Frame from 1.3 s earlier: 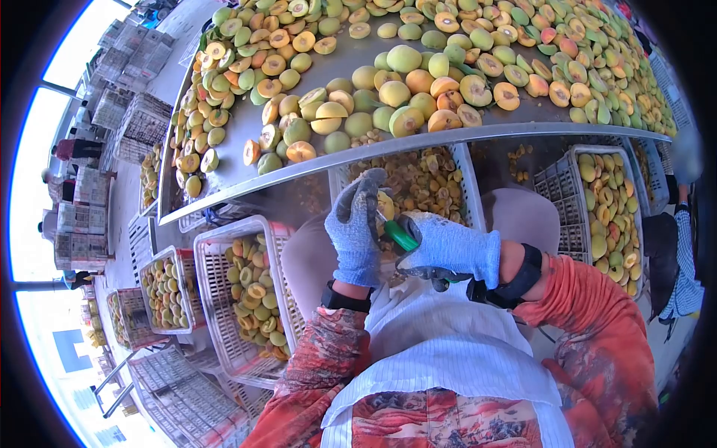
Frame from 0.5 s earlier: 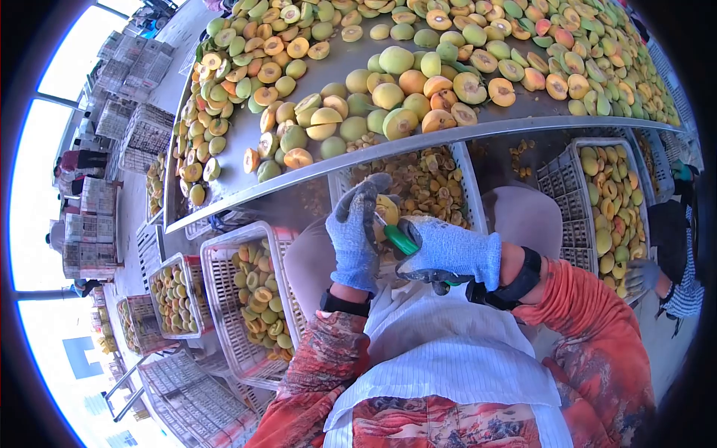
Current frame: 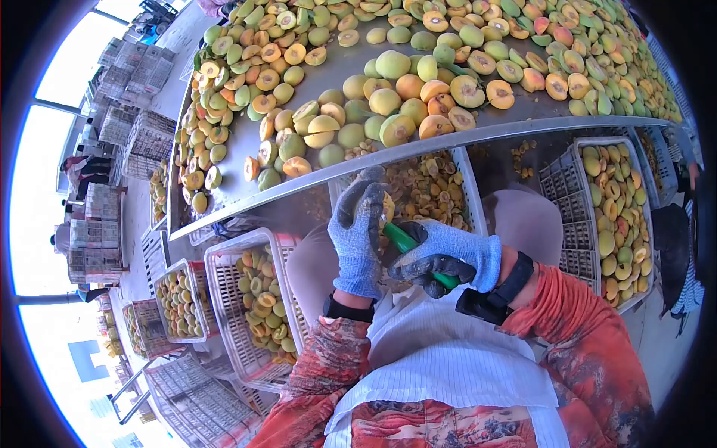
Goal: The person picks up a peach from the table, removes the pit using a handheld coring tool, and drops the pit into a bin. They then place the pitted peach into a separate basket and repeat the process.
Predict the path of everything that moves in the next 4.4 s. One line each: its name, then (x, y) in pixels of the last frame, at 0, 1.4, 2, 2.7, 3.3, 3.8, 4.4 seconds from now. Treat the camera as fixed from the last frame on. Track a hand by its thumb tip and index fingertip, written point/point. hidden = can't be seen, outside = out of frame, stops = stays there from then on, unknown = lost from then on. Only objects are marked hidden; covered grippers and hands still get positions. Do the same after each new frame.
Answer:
green-handled coring tool: (401, 240) (407, 221) (405, 240) (426, 212) (399, 250) (411, 258) (438, 233)
yellow peach half: (387, 208) (402, 187) (398, 205) (370, 225) (380, 227) (332, 249) hidden
left hand: (371, 192)/(370, 179) (380, 156)/(404, 157) (376, 177)/(397, 176) (354, 203)/(370, 196) (361, 200)/(382, 190) (308, 231)/(326, 214) (309, 164)/(272, 147)
right hand: (397, 271)/(391, 258) (396, 251)/(387, 234) (391, 270)/(385, 249) (418, 226)/(426, 204) (425, 268)/(410, 236) (402, 290)/(400, 259) (434, 248)/(444, 225)

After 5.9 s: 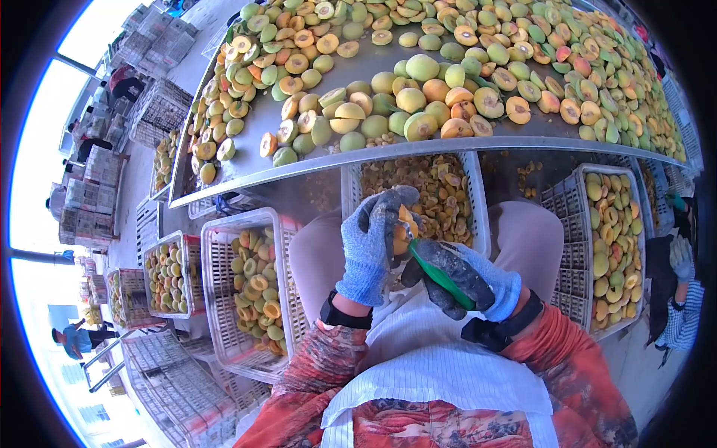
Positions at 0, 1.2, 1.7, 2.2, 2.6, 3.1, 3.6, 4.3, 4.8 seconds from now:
green-handled coring tool: (432, 270) (460, 227) (450, 250) (439, 228) (443, 229) (449, 230) (443, 250) (438, 245) (426, 233)
large yellow-green peach half: (421, 127) (406, 116) (343, 175) (414, 205) (419, 211) (423, 208) (425, 220) (427, 204) (416, 197)
left hand: (392, 200)/(404, 197) (409, 115)/(397, 100) (339, 174)/(347, 155) (399, 182)/(419, 174) (415, 197)/(420, 182) (420, 193)/(422, 180) (421, 189)/(426, 182) (410, 182)/(409, 169) (405, 168)/(417, 168)
right hand: (430, 246)/(418, 277) (459, 238)/(466, 242) (450, 261)/(445, 261) (436, 242)/(454, 235) (437, 246)/(457, 234) (450, 242)/(461, 214) (440, 284)/(439, 259) (433, 273)/(432, 245) (420, 262)/(415, 241)

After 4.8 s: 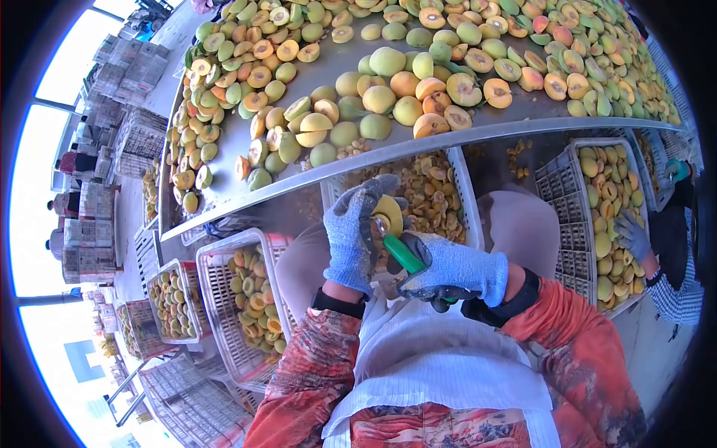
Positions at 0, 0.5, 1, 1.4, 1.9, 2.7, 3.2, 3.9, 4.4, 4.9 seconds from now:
green-handled coring tool: (402, 253) (405, 238) (422, 214) (414, 222) (435, 221) (393, 274) (395, 289) (381, 288) (408, 275) (426, 237)
large yellow-green peach half: (387, 216) (381, 207) (316, 211) hidden hidden hidden hidden hidden hidden hidden
golden peach half: (316, 123) (316, 123) (316, 123) (316, 123) (276, 135) (363, 275) (366, 263) (364, 248) (399, 238) (317, 217)
left hand: (371, 187)/(386, 182) (365, 180)/(383, 176) (283, 192)/(311, 180) (247, 193)/(227, 175) (270, 132)/(276, 122) (352, 254)/(373, 239) (358, 238)/(368, 228) (346, 223)/(357, 214) (400, 208)/(407, 216) (291, 194)/(320, 190)
right hand: (398, 286)/(392, 262) (405, 270)/(388, 243) (414, 248)/(410, 224) (410, 239)/(419, 216) (429, 242)/(440, 224) (415, 289)/(406, 258) (387, 324)/(387, 299) (376, 324)/(376, 301) (399, 308)/(396, 293) (426, 274)/(405, 255)

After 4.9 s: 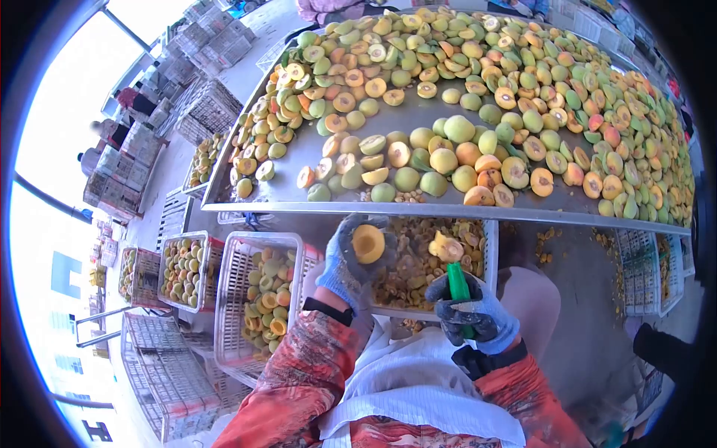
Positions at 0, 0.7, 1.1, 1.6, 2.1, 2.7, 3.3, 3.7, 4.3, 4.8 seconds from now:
green-handled coring tool: (457, 282) (448, 277) (437, 278) (432, 299) (417, 293) (398, 310) (399, 307) (418, 312) (453, 267) (447, 285)
green peach half: (352, 177) (357, 170) (405, 278) (394, 278) (388, 285) (374, 297) (394, 273) (414, 283) (289, 263) hidden
left hand: (355, 217)/(378, 222) (363, 184)/(353, 164) (382, 287)/(389, 242) (393, 273)/(407, 257) (382, 272)/(399, 256) (374, 279)/(377, 263) (386, 256)/(391, 244) (411, 261)/(418, 255) (279, 245)/(285, 239) (369, 165)/(356, 165)
right hand: (449, 309)/(436, 293) (436, 292)/(450, 284) (422, 284)/(421, 280) (431, 309)/(439, 291) (433, 309)/(431, 280) (395, 332)/(404, 309) (396, 335)/(401, 323) (411, 340)/(418, 323) (448, 281)/(463, 271) (439, 297)/(452, 290)

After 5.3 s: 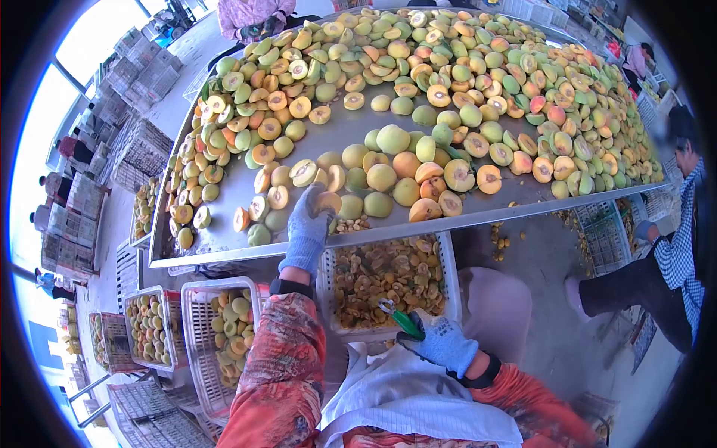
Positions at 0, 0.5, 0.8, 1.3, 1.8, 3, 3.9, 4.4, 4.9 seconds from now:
green-handled coring tool: (404, 323) (545, 245) (502, 216) (428, 295) (402, 299) (414, 326) (398, 341) (403, 339) (404, 288)
yellow-orange peach half: (326, 204) (302, 281) (341, 268) (384, 285) (402, 325) (367, 313) (387, 330) (379, 289) (253, 301)
left hand: (331, 213)/(320, 189) (291, 272)/(308, 255) (316, 244)/(350, 244) (364, 273)/(378, 255) (392, 311)/(408, 296) (349, 293)/(375, 282) (379, 305)/(384, 293) (390, 279)/(394, 269) (246, 282)/(245, 275)
right hand: (400, 339)/(413, 325) (520, 263)/(533, 234) (492, 229)/(494, 221) (417, 313)/(425, 286) (407, 317)/(406, 286) (420, 339)/(421, 311) (405, 351)/(401, 330) (399, 362)/(384, 354) (409, 305)/(410, 292)

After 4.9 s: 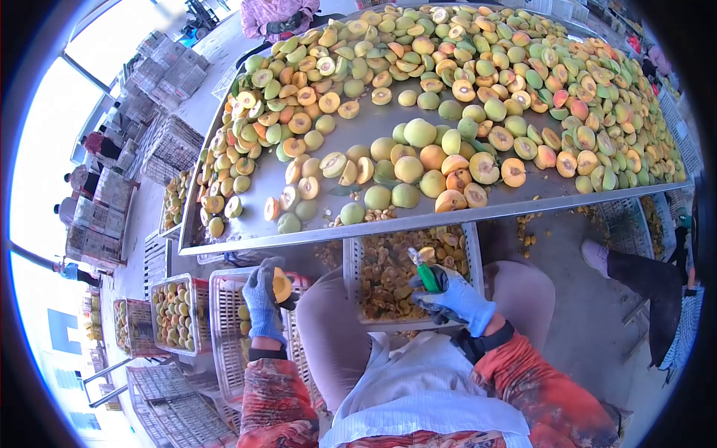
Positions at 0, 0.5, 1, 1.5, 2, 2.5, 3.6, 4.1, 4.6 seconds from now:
green-handled coring tool: (428, 277) (423, 297) (428, 296) (396, 304) (404, 318) (393, 310) (404, 298) (403, 303) (416, 277)
small green peach half: (353, 213) (354, 208) (332, 244) (371, 297) (384, 313) (373, 291) (391, 273) (396, 277) (379, 276)
left hand: (274, 266)/(274, 261) (360, 215)/(348, 198) (316, 236)/(335, 224) (370, 285)/(382, 273) (369, 292)/(380, 282) (358, 271)/(364, 261) (381, 250)/(388, 245) (389, 251)/(400, 254) (362, 268)/(376, 241)
right hand: (432, 293)/(434, 281) (427, 307)/(433, 290) (424, 308)/(430, 293) (409, 321)/(408, 290) (404, 337)/(407, 309) (397, 331)/(404, 305) (404, 319)/(409, 303) (398, 328)/(398, 317) (409, 289)/(411, 288)

